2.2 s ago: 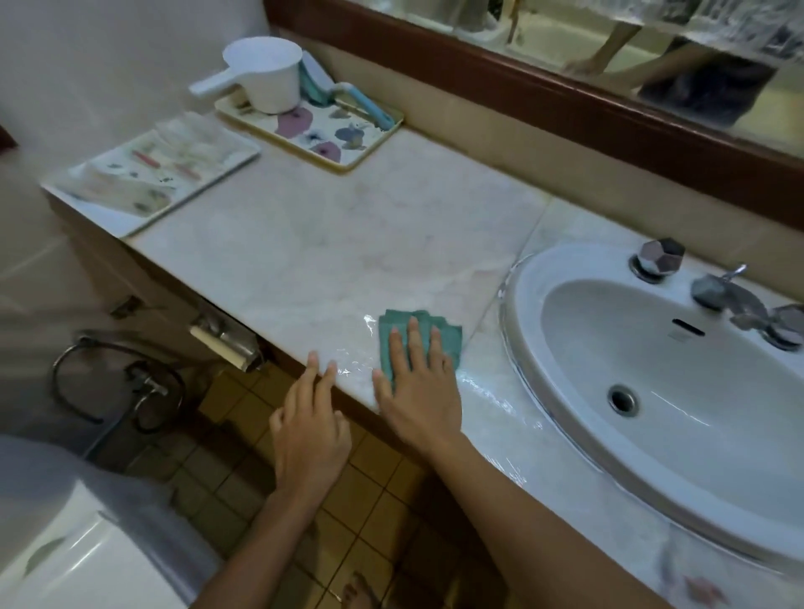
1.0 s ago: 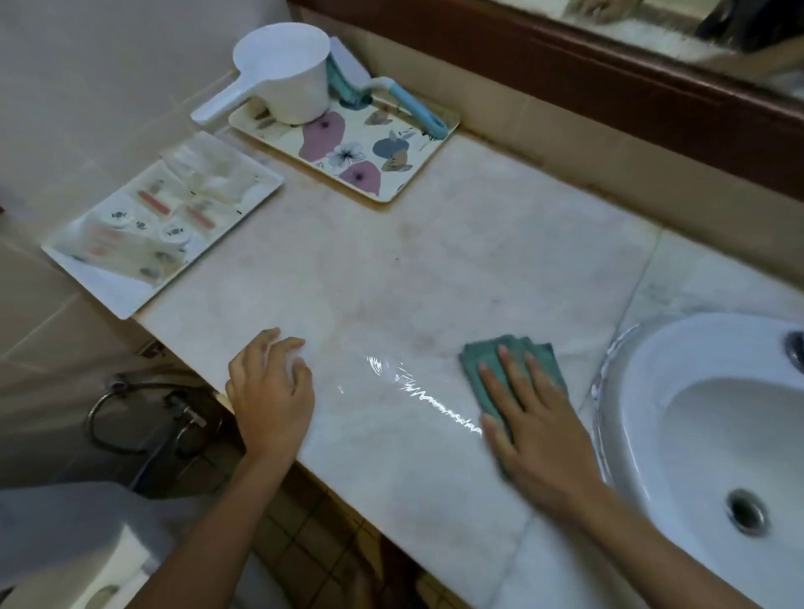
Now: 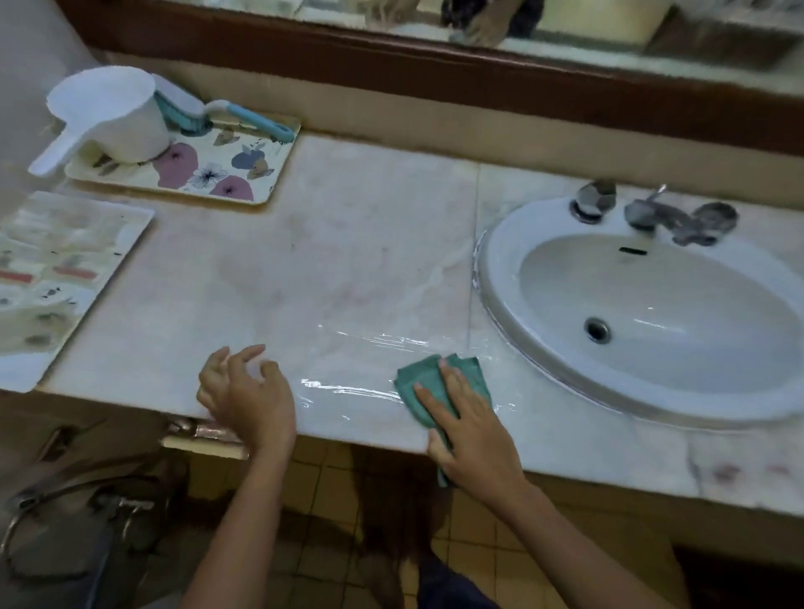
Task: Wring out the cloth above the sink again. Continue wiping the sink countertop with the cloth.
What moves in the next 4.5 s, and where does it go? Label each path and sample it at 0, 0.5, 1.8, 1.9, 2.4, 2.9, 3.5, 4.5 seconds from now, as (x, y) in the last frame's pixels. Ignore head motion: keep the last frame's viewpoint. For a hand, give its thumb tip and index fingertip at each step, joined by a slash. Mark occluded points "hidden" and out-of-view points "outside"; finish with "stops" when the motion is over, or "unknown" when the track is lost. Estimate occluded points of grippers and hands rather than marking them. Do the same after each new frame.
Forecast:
green cleaning cloth: (442, 392) (663, 430) (720, 279) (719, 282) (736, 342) outside outside outside
left hand: (266, 368)/(267, 354) (582, 430)/(601, 401) (700, 291)/(701, 293) (713, 309)/(719, 301) (733, 361)/(722, 358) outside outside outside
right hand: (431, 430)/(418, 383) (674, 420)/(663, 407) (734, 287)/(740, 285) (722, 288)/(725, 280) (746, 351)/(747, 342) outside outside outside

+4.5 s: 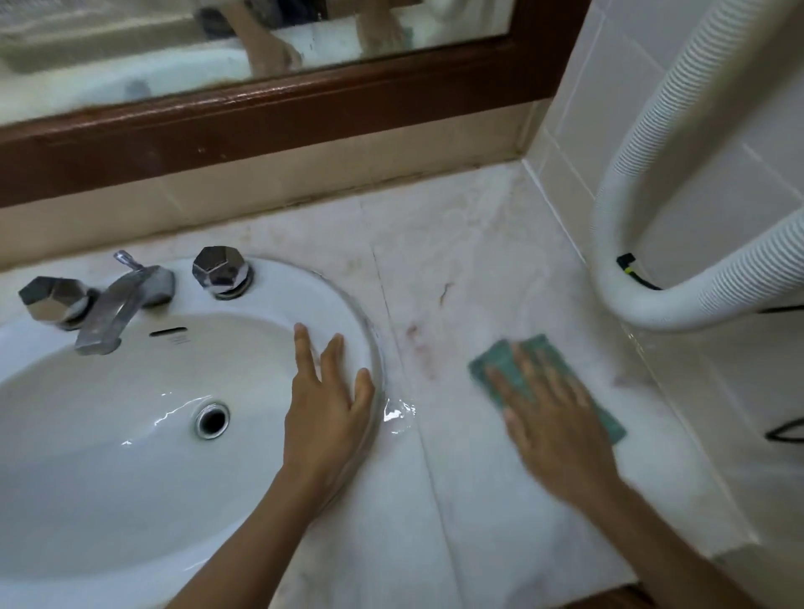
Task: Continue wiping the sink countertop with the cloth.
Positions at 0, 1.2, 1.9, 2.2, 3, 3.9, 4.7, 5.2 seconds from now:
green cleaning cloth: (540, 389) (434, 528) (369, 580) outside outside outside outside outside
left hand: (363, 370)/(339, 336) (340, 450)/(321, 414) outside outside outside outside outside outside
right hand: (512, 410)/(496, 365) (395, 577)/(380, 511) (305, 590)/(338, 517) outside outside outside outside outside

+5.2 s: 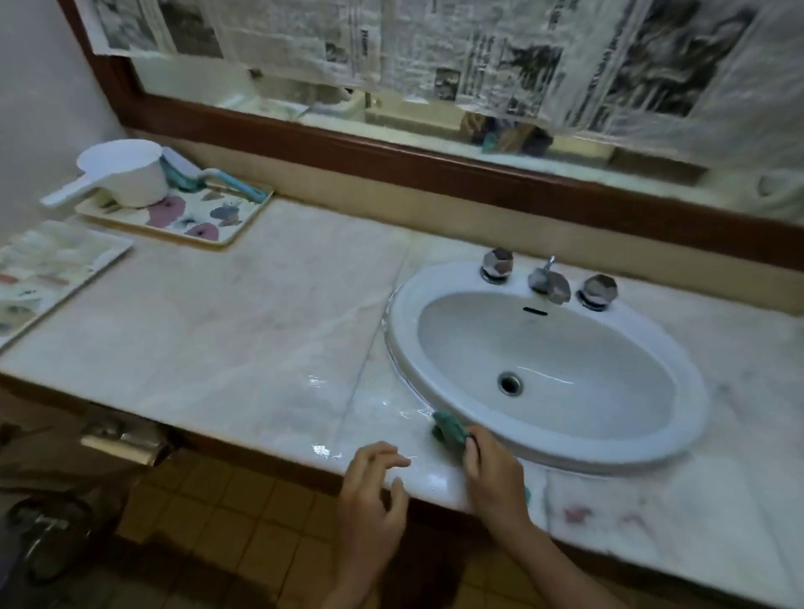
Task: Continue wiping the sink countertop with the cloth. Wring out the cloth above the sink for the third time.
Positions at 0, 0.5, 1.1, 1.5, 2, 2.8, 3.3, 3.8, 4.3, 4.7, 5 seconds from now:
green cleaning cloth: (455, 437) (589, 452) (680, 353) (622, 336) (620, 324) (705, 297) (632, 342) (622, 354) (614, 354) (592, 400) (658, 459)
left hand: (396, 477)/(410, 462) (538, 416)/(579, 396) (607, 296)/(637, 295) (601, 332)/(600, 325) (606, 326)/(601, 315) (685, 260)/(690, 268) (617, 343)/(610, 339) (624, 383)/(623, 360) (624, 388)/(618, 364) (551, 411)/(553, 383) (583, 427)/(598, 417)
right hand: (469, 447)/(461, 454) (589, 422)/(537, 402) (658, 347)/(666, 337) (625, 344)/(623, 342) (618, 342)/(630, 340) (718, 314)/(718, 315) (642, 362)/(650, 353) (610, 359)/(604, 331) (609, 354)/(608, 330) (605, 422)/(615, 409) (646, 453)/(637, 454)

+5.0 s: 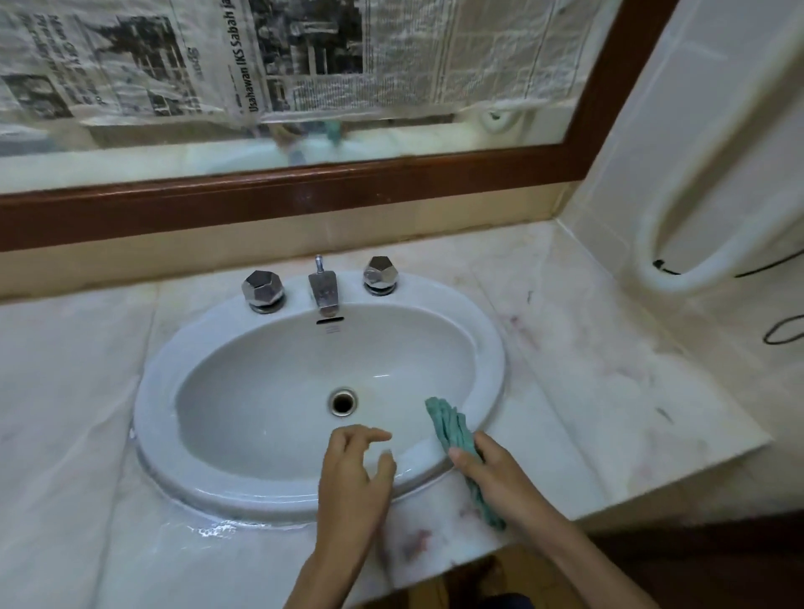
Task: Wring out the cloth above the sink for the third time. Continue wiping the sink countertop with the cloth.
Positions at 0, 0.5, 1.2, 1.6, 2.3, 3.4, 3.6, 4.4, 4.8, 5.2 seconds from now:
green cleaning cloth: (460, 448) (559, 434) (636, 329) (589, 359) (560, 359) (567, 327) (528, 273) (539, 323) (625, 365) (557, 352)
left hand: (385, 454)/(393, 438) (569, 412)/(559, 411) (522, 365)/(524, 358) (512, 359)/(488, 334) (514, 348)/(492, 330) (488, 345)/(466, 327) (488, 345)/(466, 328) (486, 339)/(469, 330) (490, 341)/(471, 335) (495, 347)/(474, 335)
right hand: (447, 451)/(443, 452) (557, 448)/(557, 428) (643, 355)/(646, 344) (599, 362)/(582, 351) (558, 376)/(546, 350) (557, 339)/(549, 313) (515, 276)/(520, 259) (523, 327)/(525, 304) (614, 375)/(606, 346) (547, 366)/(542, 335)

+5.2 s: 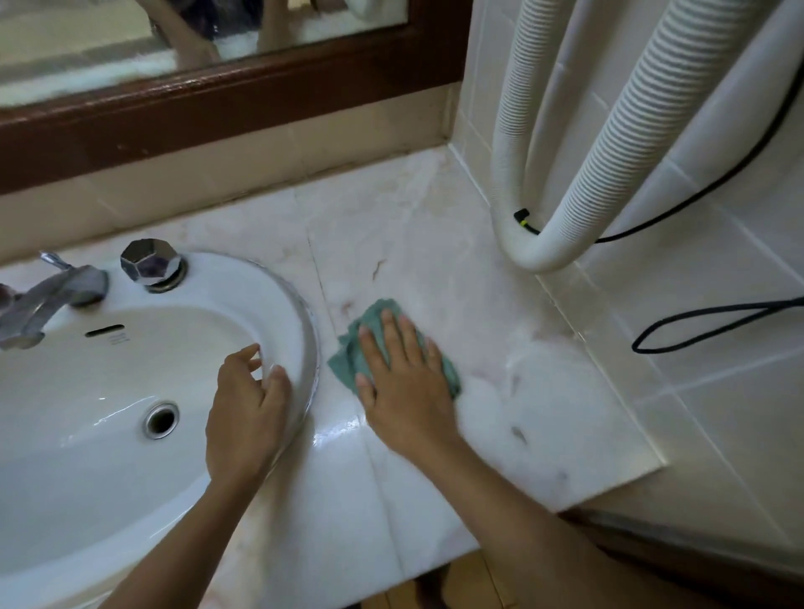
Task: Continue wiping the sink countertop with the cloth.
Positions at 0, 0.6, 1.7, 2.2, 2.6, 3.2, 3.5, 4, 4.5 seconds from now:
green cleaning cloth: (387, 354) (420, 307) (468, 376) (415, 506) (368, 474) (386, 447) outside outside outside
left hand: (274, 365)/(257, 346) (275, 369)/(257, 350) (146, 515)/(177, 511) (149, 522)/(178, 510) (134, 547)/(161, 495) (120, 558)/(155, 493) (56, 608)/(88, 548) outside/(223, 574) outside
right hand: (365, 377)/(371, 329) (399, 318)/(409, 281) (444, 389)/(452, 344) (394, 541)/(381, 474) (332, 482)/(353, 425) (349, 445)/(375, 394) outside/(188, 549) (291, 564)/(285, 535) (261, 535)/(250, 506)

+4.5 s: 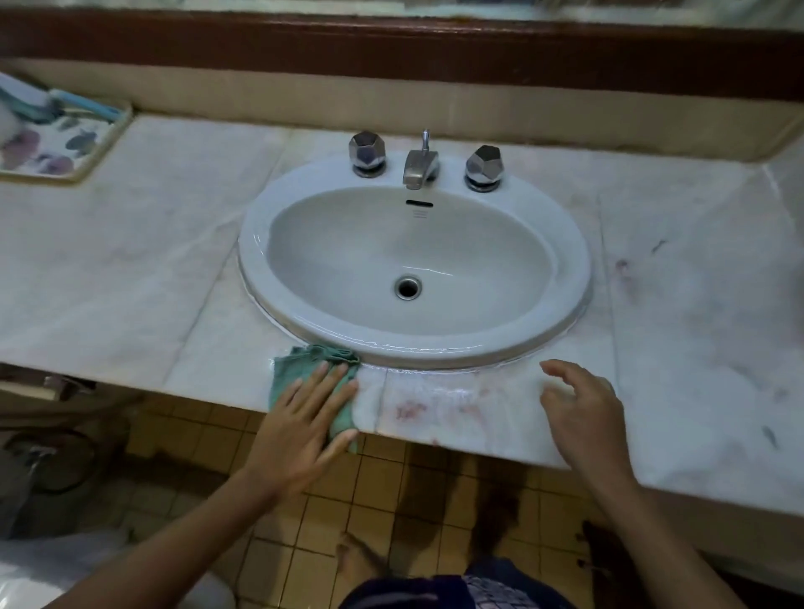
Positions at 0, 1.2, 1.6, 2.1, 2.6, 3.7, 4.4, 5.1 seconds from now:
green cleaning cloth: (314, 388) (202, 323) (191, 274) (264, 365) (224, 340) (199, 269) (191, 293) (189, 302)
left hand: (355, 426)/(351, 378) (248, 323)/(229, 296) (230, 273)/(214, 248) (306, 359)/(282, 329) (260, 355)/(257, 312) (220, 289)/(230, 257) (213, 312)/(221, 279) (208, 323)/(218, 289)
right hand: (549, 385)/(539, 363) (412, 357)/(404, 336) (377, 341)/(388, 335) (375, 344)/(387, 339) (301, 317)/(319, 298) (242, 277)/(276, 289) (249, 279)/(275, 292) (257, 282)/(279, 293)

